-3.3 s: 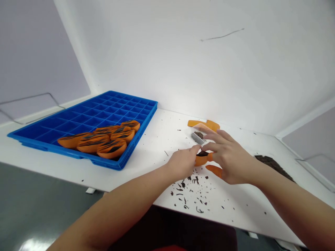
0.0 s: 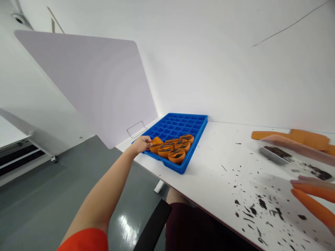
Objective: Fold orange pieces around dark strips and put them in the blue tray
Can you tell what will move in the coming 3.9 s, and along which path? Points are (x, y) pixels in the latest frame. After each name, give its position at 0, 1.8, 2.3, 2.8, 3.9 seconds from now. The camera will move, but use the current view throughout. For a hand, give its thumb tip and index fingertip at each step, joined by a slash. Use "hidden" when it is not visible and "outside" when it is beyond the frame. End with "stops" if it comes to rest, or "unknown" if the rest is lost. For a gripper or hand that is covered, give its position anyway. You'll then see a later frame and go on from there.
orange folded piece: (157, 142) (157, 149) hidden hidden hidden
left hand: (153, 144)/(150, 144) (162, 144)/(164, 146) (164, 144)/(161, 147) (167, 141)/(167, 146) unknown

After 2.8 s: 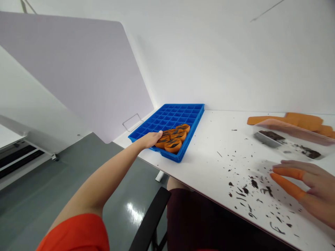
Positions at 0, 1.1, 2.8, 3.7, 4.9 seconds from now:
orange folded piece: hidden hidden (253, 118) (294, 149) (282, 161)
right hand: (279, 178)/(272, 171) (279, 175)/(278, 171) (270, 182)/(266, 179) (311, 163)/(297, 155) (270, 185)/(295, 157)

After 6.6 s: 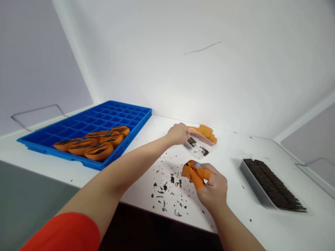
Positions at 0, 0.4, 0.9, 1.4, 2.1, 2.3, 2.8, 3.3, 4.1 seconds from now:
orange folded piece: (189, 172) (189, 171) (192, 169) (190, 169) (183, 169) (187, 167) (181, 171) stops
left hand: (189, 137)/(189, 137) (187, 141)/(197, 141) (191, 124)/(192, 122) (191, 171)/(192, 170) (183, 165)/(186, 163) (183, 171)/(181, 146) (183, 173)/(182, 166) (182, 175)/(178, 167) (181, 169)/(180, 165)
right hand: (193, 169)/(194, 181) (194, 170)/(193, 180) (196, 166)/(196, 178) (190, 168)/(195, 179) (187, 167)/(187, 176) (189, 167)/(189, 170) (183, 172)/(182, 175) (185, 171)/(184, 170) (185, 171)/(182, 171)

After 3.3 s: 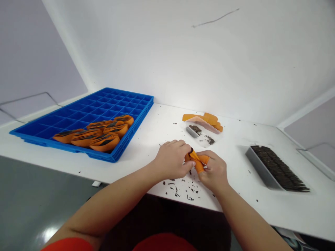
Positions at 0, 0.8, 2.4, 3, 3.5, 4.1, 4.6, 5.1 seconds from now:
orange folded piece: (193, 159) (192, 160) (178, 141) (177, 145) (178, 146) (181, 147) stops
dark brown strip: hidden hidden hidden hidden hidden (200, 128) (210, 122) (189, 136)
left hand: (193, 163)/(188, 155) (191, 156)/(189, 152) (170, 144)/(169, 147) (169, 147)/(169, 149) (170, 148)/(170, 150) (173, 149)/(173, 151) stops
right hand: (195, 158)/(194, 157) (195, 159)/(193, 158) (207, 144)/(208, 139) (196, 133)/(191, 128) (201, 123)/(198, 123) (205, 127)/(203, 126) (214, 125)/(212, 123) (196, 136)/(191, 133)

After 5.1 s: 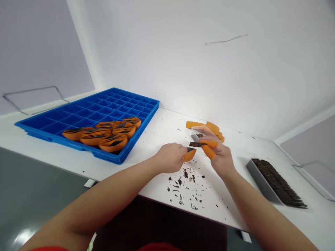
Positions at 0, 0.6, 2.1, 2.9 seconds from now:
dark brown strip: (197, 144) (194, 148) (189, 148) hidden
left hand: (181, 157)/(181, 158) (181, 158)/(184, 158) (179, 155)/(189, 140) (180, 155)/(186, 140)
right hand: (205, 145)/(199, 142) (201, 146)/(196, 144) (196, 146)/(193, 150) (196, 154)/(189, 149)

